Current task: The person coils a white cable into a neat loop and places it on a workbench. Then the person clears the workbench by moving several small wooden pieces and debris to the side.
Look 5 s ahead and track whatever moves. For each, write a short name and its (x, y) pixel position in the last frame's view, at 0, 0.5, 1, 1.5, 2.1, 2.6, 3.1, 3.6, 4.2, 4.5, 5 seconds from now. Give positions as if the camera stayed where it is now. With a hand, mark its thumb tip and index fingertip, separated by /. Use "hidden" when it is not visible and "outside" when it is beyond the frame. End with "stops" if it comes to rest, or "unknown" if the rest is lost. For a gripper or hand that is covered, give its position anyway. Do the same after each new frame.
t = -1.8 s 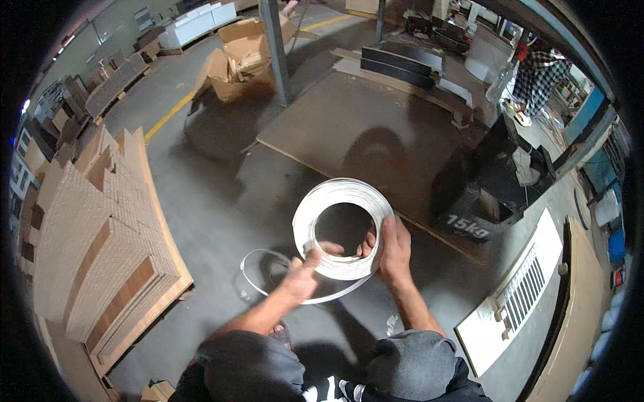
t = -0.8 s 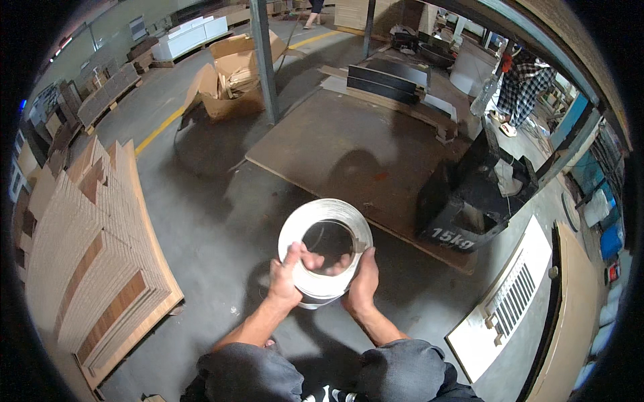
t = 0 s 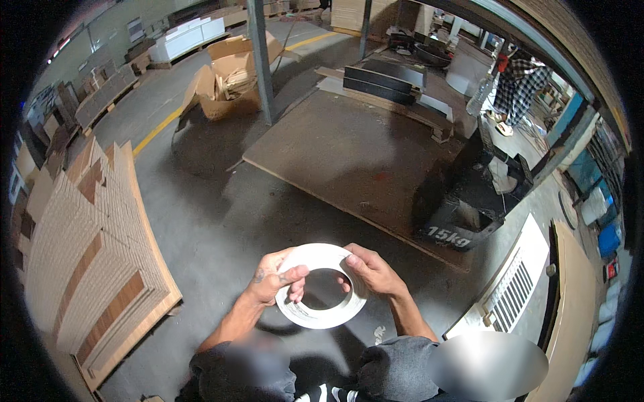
white coiled strip roll: (322, 285) (313, 257) (338, 288) (316, 278) (288, 232) (285, 136) (290, 141) (312, 194) (308, 210) (314, 206) (320, 211)
left hand: (307, 268)/(314, 258) (274, 238)/(282, 256) (324, 274)/(325, 231) (288, 254)/(302, 254) (255, 208)/(271, 217) (241, 115)/(257, 125) (245, 129)/(262, 133) (275, 196)/(287, 204) (280, 207)/(284, 213) (285, 200)/(290, 204) (290, 202)/(297, 209)
right hand: (348, 256)/(335, 264) (363, 250)/(341, 248) (341, 274)/(339, 269) (347, 252)/(339, 247) (331, 243)/(335, 223) (354, 131)/(328, 143) (319, 134)/(311, 143) (330, 181)/(331, 188) (330, 201)/(328, 208) (343, 200)/(337, 206) (341, 206)/(340, 214)

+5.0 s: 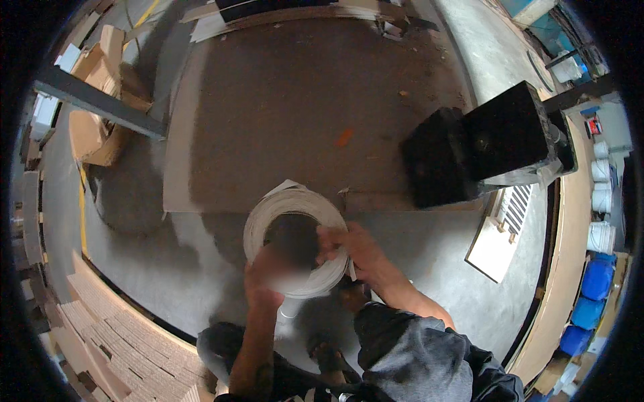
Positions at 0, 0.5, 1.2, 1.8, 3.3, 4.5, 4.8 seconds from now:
white coiled strip roll: (296, 241) (315, 239) (332, 138) (339, 133) (292, 126) (337, 136) (337, 136)
left hand: (255, 249)/(267, 245) (272, 241)/(290, 242) (267, 247)/(280, 245) (279, 244)/(286, 241) (334, 133)/(323, 120) (238, 134)/(216, 126) (247, 129)/(221, 120)
right hand: (319, 229)/(322, 236) (345, 225)/(347, 233) (316, 181)/(324, 155) (323, 176)/(328, 153) (387, 215)/(391, 190) (307, 26)/(313, 30) outside

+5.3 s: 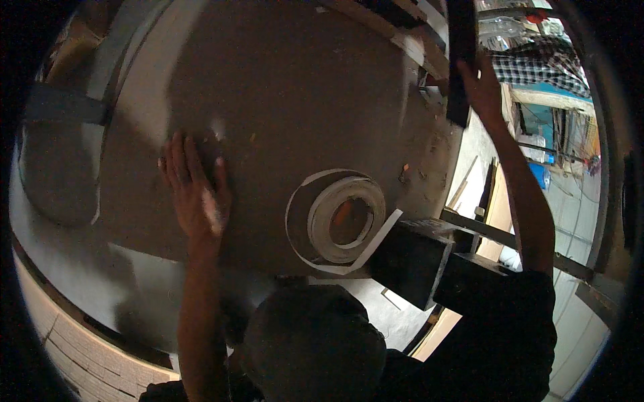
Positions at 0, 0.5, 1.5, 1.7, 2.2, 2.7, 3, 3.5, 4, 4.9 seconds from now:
narrow black wooden strip: (461, 60) (461, 118) (472, 125) (468, 126) (477, 76) (465, 66) (474, 66) outside stops
bunch of short black boards: hidden hidden hidden hidden hidden hidden (312, 15) (312, 15) (280, 43) (276, 41)
left hand: (215, 158)/(188, 135) (213, 162)/(186, 137) (185, 144)/(158, 119) (184, 146)/(155, 123) (184, 143)/(159, 120) (184, 143)/(158, 119) (182, 144)/(156, 122) (188, 145)/(161, 123) (195, 147)/(164, 123) (195, 145)/(164, 123)
right hand: (457, 62)/(467, 56) (460, 129)/(463, 121) (457, 126)/(462, 128) (445, 132)/(451, 127) (445, 118)/(448, 102) (437, 87)/(444, 76) (460, 107)/(462, 91) (393, 84)/(399, 41) (317, 73)/(293, 4) (291, 15)/outside

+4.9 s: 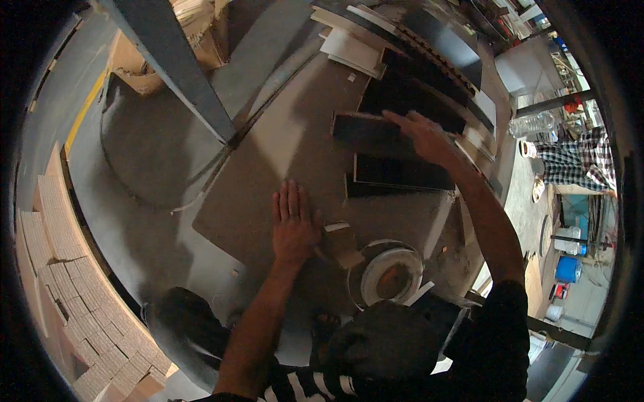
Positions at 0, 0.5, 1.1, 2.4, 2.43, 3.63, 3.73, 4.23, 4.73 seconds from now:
bunch of short black boards: (387, 156) (390, 151) (394, 186) (395, 214) (394, 214) (377, 169) (377, 168) (409, 113) (440, 29)
right hand: (400, 138)/(390, 114) (400, 147)/(398, 116) (411, 196)/(395, 158) (387, 245)/(397, 192) (389, 245)/(396, 192) (377, 191)/(387, 143) (381, 197)/(391, 146) (419, 160)/(443, 128) (442, 44)/(458, 41)

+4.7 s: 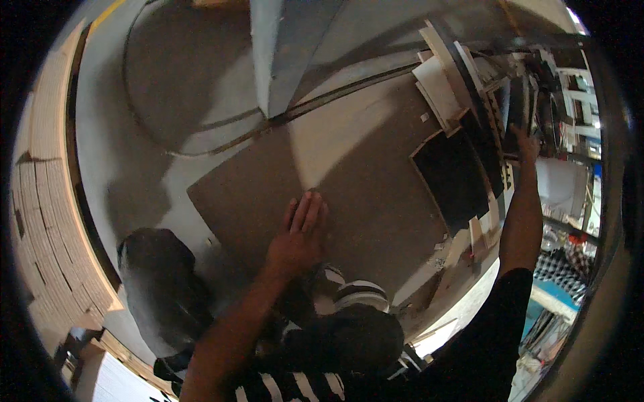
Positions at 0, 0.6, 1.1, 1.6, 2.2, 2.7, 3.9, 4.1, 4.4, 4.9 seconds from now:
small stack of black laminated boards: (469, 166) (476, 161) (485, 171) (457, 183) (455, 185) (482, 188) hidden hidden hidden hidden
pair of black laminated boards: (446, 187) (446, 187) (446, 187) (446, 187) (446, 187) (446, 187) (429, 184) (431, 189) (431, 192) (522, 141)
right hand: (510, 128)/(522, 132) (476, 160)/(493, 145) (478, 176)/(491, 162) (450, 190)/(471, 166) (446, 192)/(474, 175) (466, 217)/(488, 212) (424, 211)/(451, 192) (423, 214)/(449, 203) (420, 228)/(442, 215) (510, 170)/(524, 171)

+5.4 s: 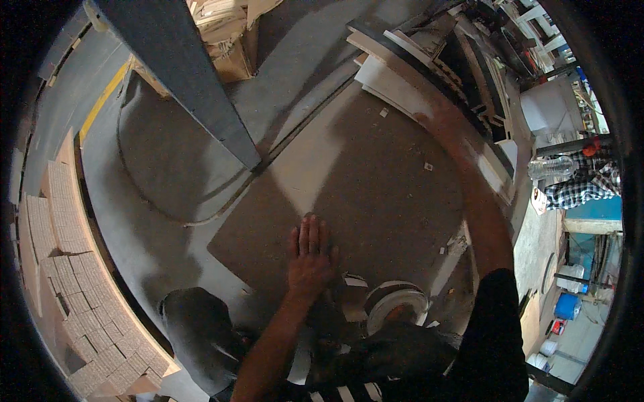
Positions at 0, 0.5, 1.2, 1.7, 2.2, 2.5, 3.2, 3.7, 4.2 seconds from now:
narrow black wooden strip: hidden hidden hidden (466, 275) (491, 297) (481, 303) (454, 242) (478, 273) (465, 247)
long white and tan boards: (433, 109) (429, 99) (461, 141) stops
left hand: (335, 250)/(323, 223) (335, 249)/(324, 224) (330, 246)/(318, 221) (329, 242)/(319, 218) (312, 231)/(302, 208) (311, 238)/(299, 215) (318, 234)/(307, 211) (314, 233)/(302, 210) (312, 232)/(298, 209)
right hand: (423, 109)/(436, 95) (399, 94)/(418, 87) (435, 207)/(449, 185) (462, 235)/(472, 215) (497, 277)/(495, 283) (483, 289)/(484, 285) (447, 219)/(457, 213) (477, 256)/(488, 242) (462, 242)/(464, 241)

